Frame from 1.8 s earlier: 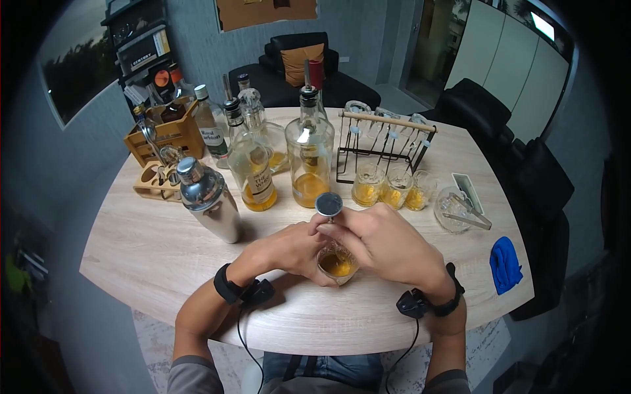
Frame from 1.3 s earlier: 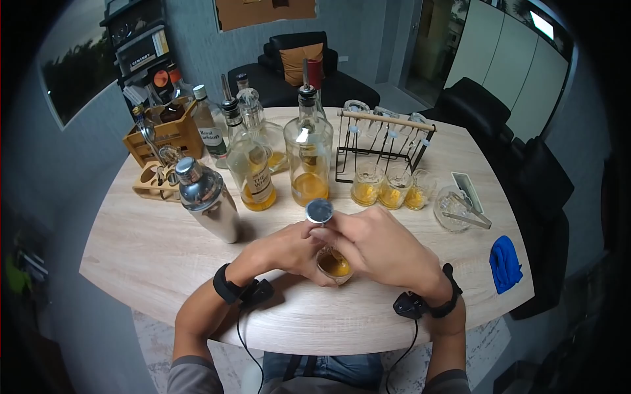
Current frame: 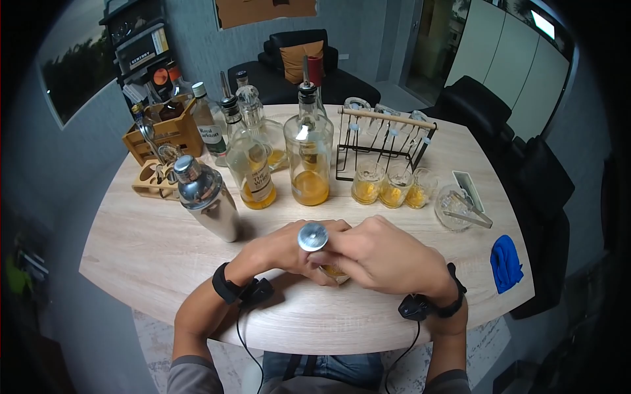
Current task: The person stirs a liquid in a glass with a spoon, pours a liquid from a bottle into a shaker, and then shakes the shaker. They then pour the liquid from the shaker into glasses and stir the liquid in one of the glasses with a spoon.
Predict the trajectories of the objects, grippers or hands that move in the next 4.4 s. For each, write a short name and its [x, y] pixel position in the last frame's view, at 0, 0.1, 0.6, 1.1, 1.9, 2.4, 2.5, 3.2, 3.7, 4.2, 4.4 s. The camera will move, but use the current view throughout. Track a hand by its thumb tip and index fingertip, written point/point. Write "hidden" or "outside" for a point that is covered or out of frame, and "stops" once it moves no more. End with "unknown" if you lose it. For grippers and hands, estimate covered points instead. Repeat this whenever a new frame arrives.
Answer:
metal bar spoon with disc end: [319, 250] [314, 253] [320, 246] [320, 248] [336, 222] [333, 221] [339, 219] [316, 252] [322, 244] [348, 239] [330, 246]
right hand: [325, 259]/[320, 248] [318, 262]/[310, 248] [323, 255]/[317, 240] [323, 256]/[313, 242] [330, 228]/[325, 216] [327, 228]/[318, 216] [335, 224]/[325, 213] [322, 258]/[317, 245] [328, 253]/[318, 238] [341, 240]/[337, 239] [321, 257]/[318, 254]

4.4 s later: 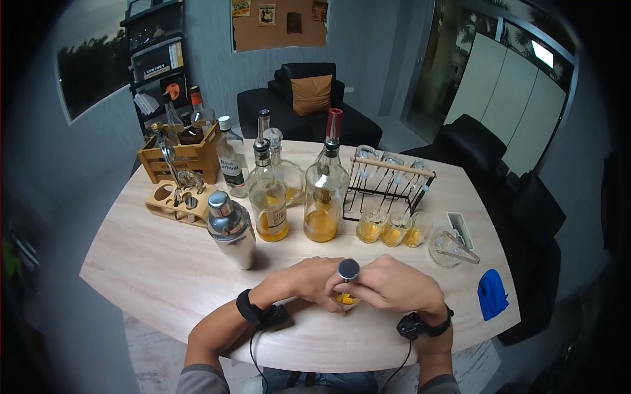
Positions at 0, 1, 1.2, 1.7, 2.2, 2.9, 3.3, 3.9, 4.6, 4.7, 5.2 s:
metal bar spoon with disc end: [348, 281] [365, 268] [364, 277] [362, 267] [357, 269] [346, 289] [351, 279] [344, 287] [341, 279] stops
right hand: [342, 289]/[336, 287] [362, 275]/[349, 275] [362, 284]/[350, 284] [357, 274]/[353, 274] [356, 278]/[352, 275] [355, 295]/[349, 291] [355, 286]/[346, 281] [350, 295]/[348, 291] [343, 289]/[340, 284] [346, 281]/[343, 276] [347, 285]/[344, 278]

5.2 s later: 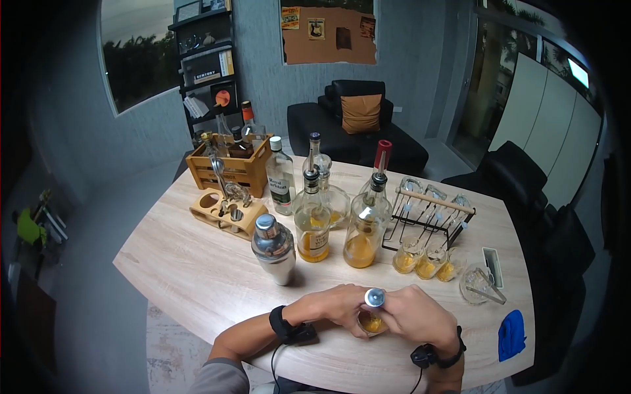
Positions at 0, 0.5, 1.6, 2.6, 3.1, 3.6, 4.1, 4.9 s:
metal bar spoon with disc end: [375, 307] [375, 304] [378, 297] [368, 304] [369, 306] [367, 310] [361, 317] [375, 298]
right hand: [375, 316]/[374, 309] [373, 313]/[373, 306] [374, 301]/[368, 298] [367, 315]/[364, 306] [367, 315]/[363, 307] [366, 316]/[358, 307] [363, 326]/[363, 318] [373, 304]/[365, 297]

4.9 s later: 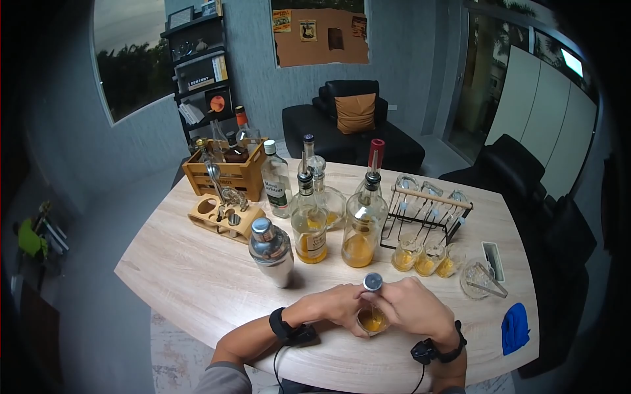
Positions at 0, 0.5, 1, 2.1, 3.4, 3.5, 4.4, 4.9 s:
metal bar spoon with disc end: [373, 296] [366, 303] [366, 305] [364, 307] [372, 300] [372, 306] [364, 305] [365, 304]
right hand: [371, 303]/[363, 296] [362, 311]/[363, 303] [363, 312]/[354, 308] [365, 316]/[366, 308] [372, 305]/[372, 300] [374, 312]/[373, 306] [371, 312]/[363, 300] [366, 309]/[362, 301]

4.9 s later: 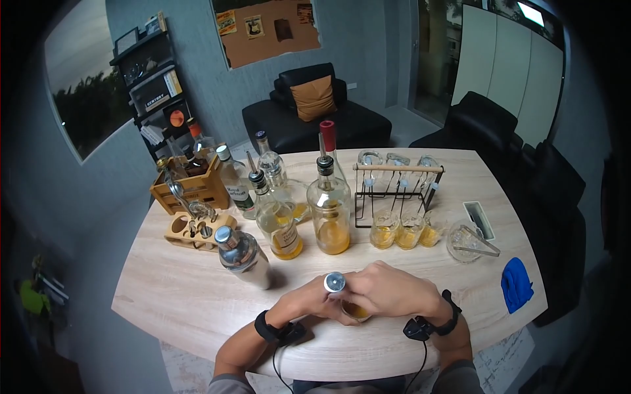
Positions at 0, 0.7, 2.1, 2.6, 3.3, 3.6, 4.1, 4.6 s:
metal bar spoon with disc end: [341, 294] [345, 287] [340, 302] [336, 306] [337, 302] [349, 288] [344, 287] [341, 287]
right hand: [342, 299]/[338, 291] [346, 292]/[350, 288] [340, 312]/[339, 301] [340, 312]/[337, 303] [337, 309]/[335, 301] [349, 296]/[348, 291] [346, 295]/[341, 287] [339, 294]/[336, 288]

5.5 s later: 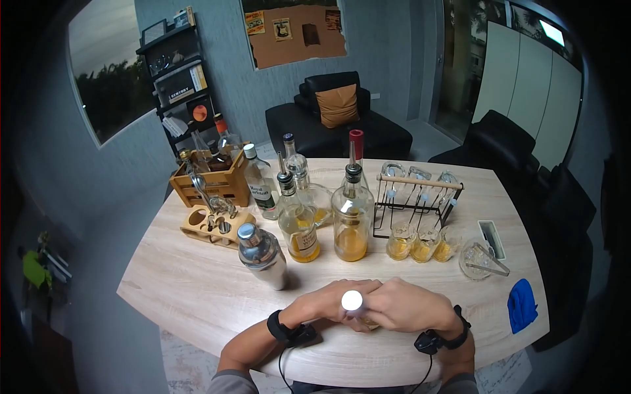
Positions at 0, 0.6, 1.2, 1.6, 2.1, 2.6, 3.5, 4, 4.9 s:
metal bar spoon with disc end: [356, 309] [359, 304] [353, 312] [367, 294] [366, 290] [361, 288] [355, 308] [351, 308] [363, 289]
right hand: [359, 316]/[357, 308] [358, 307]/[361, 301] [359, 325]/[354, 314] [366, 304]/[364, 298] [364, 297]/[362, 291] [358, 295]/[353, 293] [355, 313]/[356, 305] [358, 315]/[355, 306] [361, 294]/[360, 291]

